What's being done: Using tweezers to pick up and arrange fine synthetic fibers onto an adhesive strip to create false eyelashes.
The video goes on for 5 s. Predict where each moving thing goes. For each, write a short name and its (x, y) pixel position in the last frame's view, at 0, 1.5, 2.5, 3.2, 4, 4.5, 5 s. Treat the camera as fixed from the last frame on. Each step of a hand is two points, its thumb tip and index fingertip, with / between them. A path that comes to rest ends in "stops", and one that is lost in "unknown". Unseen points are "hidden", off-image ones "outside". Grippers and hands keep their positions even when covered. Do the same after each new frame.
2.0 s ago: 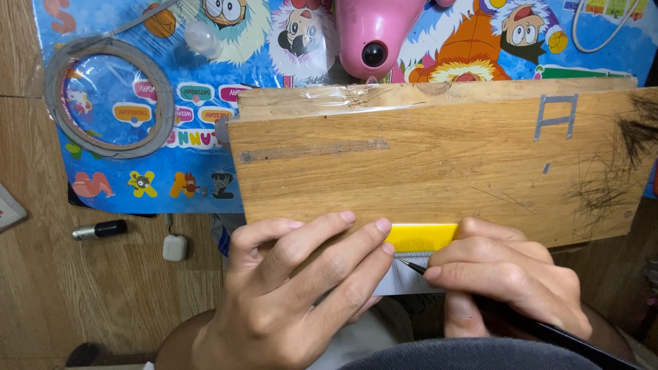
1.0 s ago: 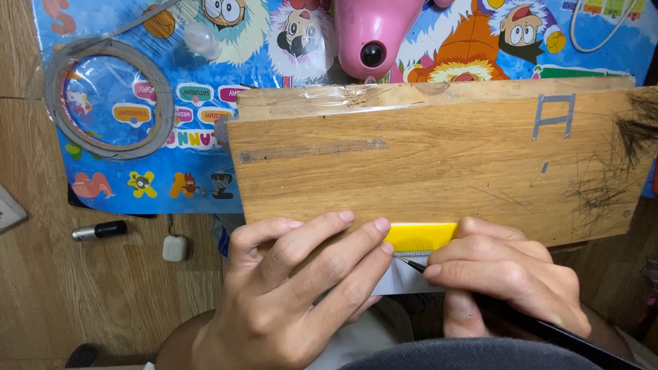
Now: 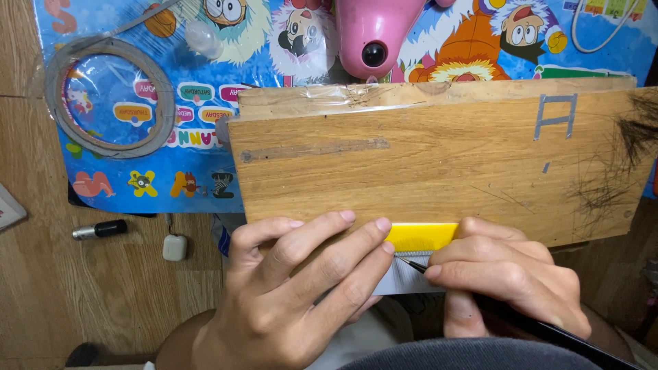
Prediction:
black tweezers: (514, 316) (513, 315) (599, 304) outside outside outside outside
left hand: (381, 293)/(392, 251) (381, 295)/(392, 251) (393, 296)/(392, 251) (414, 303)/(405, 253) (393, 292)/(390, 249) (391, 294)/(385, 249) (401, 289)/(393, 247)
right hand: (446, 289)/(435, 272) (449, 288)/(434, 271) (549, 301)/(526, 288) outside outside outside outside

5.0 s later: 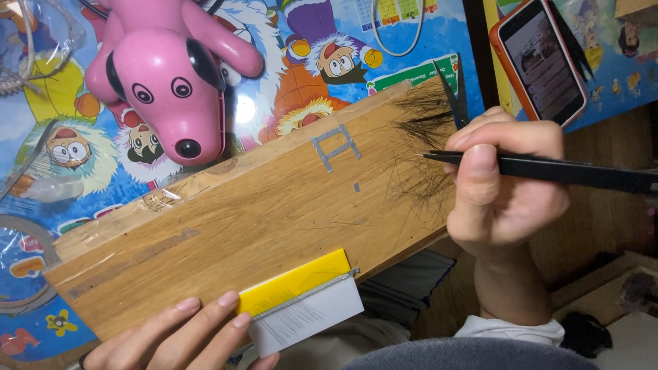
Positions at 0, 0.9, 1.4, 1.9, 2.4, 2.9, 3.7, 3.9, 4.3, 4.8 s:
black tweezers: (545, 170) (502, 260) (470, 283) (461, 275) (455, 266) (413, 265) (411, 268) (410, 268) (409, 268) (417, 255)
single dark lash fiber: hidden (345, 224) (345, 224) (345, 224) (345, 224) (322, 226) (312, 228) (310, 229) (305, 229) (295, 232)
left hand: (273, 348)/(245, 315) (276, 353)/(249, 319) (273, 347)/(247, 316) (270, 348)/(244, 315) (271, 349)/(245, 315) (264, 349)/(243, 315) (262, 350)/(241, 316) stops
right hand: (476, 150)/(474, 144) (435, 263)/(424, 235) (387, 263)/(380, 241) (381, 258)/(374, 237) (383, 257)/(378, 241) (339, 260)/(335, 239) (338, 265)/(332, 240) (337, 267)/(330, 240) (337, 263)/(331, 239) (346, 260)/(342, 235)

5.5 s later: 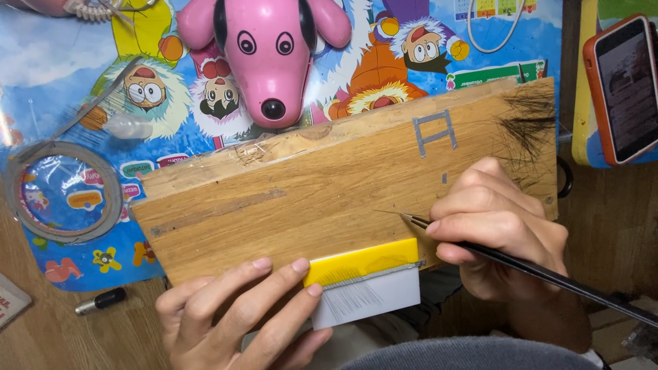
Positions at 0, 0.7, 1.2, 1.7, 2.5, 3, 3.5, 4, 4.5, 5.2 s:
black tweezers: (529, 267) (530, 263) (549, 257) (575, 189) (571, 192) (568, 213) (563, 219) (571, 198) (570, 206) (564, 214)
single dark lash fiber: (390, 212) (396, 212) (416, 217) (446, 153) (441, 159) (448, 152) (444, 156) (442, 158) stops
right hand: (444, 252)/(433, 226) (444, 245)/(435, 224) (468, 244)/(453, 226) (492, 167)/(489, 157) (487, 175)/(481, 167) (482, 170)/(480, 163) (478, 178)/(475, 166) (489, 174)/(491, 160) (477, 172)/(481, 162) (467, 171)/(476, 165)

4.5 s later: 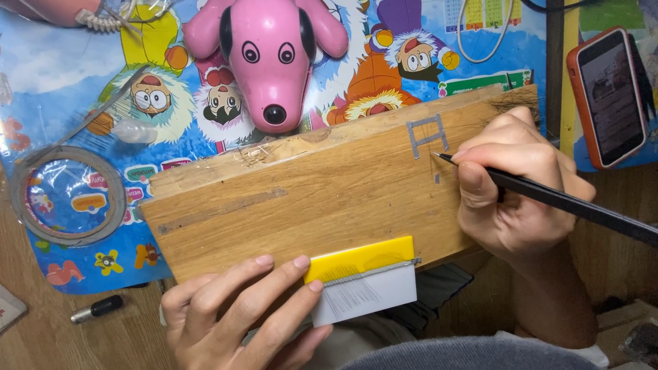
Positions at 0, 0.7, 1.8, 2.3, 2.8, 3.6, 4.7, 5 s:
black tweezers: (550, 196) (545, 204) (556, 188) (544, 209) (542, 207) (548, 200) (559, 176) (557, 126)
right hand: (466, 167)/(470, 159) (456, 166)/(464, 162) (485, 174)/(485, 165) (456, 173)/(460, 165) (454, 175)/(459, 167) (460, 169)/(467, 163) (494, 165)/(492, 152) (494, 119)/(488, 136)

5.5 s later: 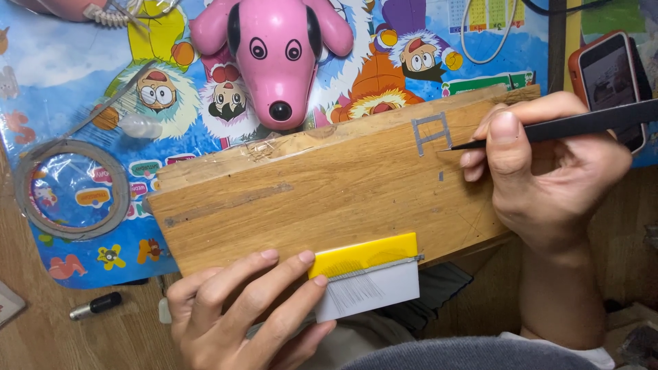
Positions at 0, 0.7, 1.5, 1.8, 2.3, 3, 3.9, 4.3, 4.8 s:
black tweezers: (562, 127) (565, 127) (563, 130) (564, 131) (562, 132) (563, 135) (549, 193) (550, 194) (578, 234)
left hand: (327, 317)/(320, 277) (327, 316)/(320, 277) (327, 318)/(320, 276) (327, 318)/(320, 278) (327, 316)/(320, 276) (327, 316)/(318, 279) (328, 319)/(321, 280) (328, 320)/(321, 281) (324, 347)/(314, 288)
right hand: (500, 110)/(495, 133) (509, 109)/(503, 135) (501, 113)/(496, 135) (510, 111)/(504, 134) (500, 112)/(493, 138) (502, 112)/(502, 140) (466, 162)/(472, 160) (467, 169)/(469, 164) (525, 236)/(501, 211)

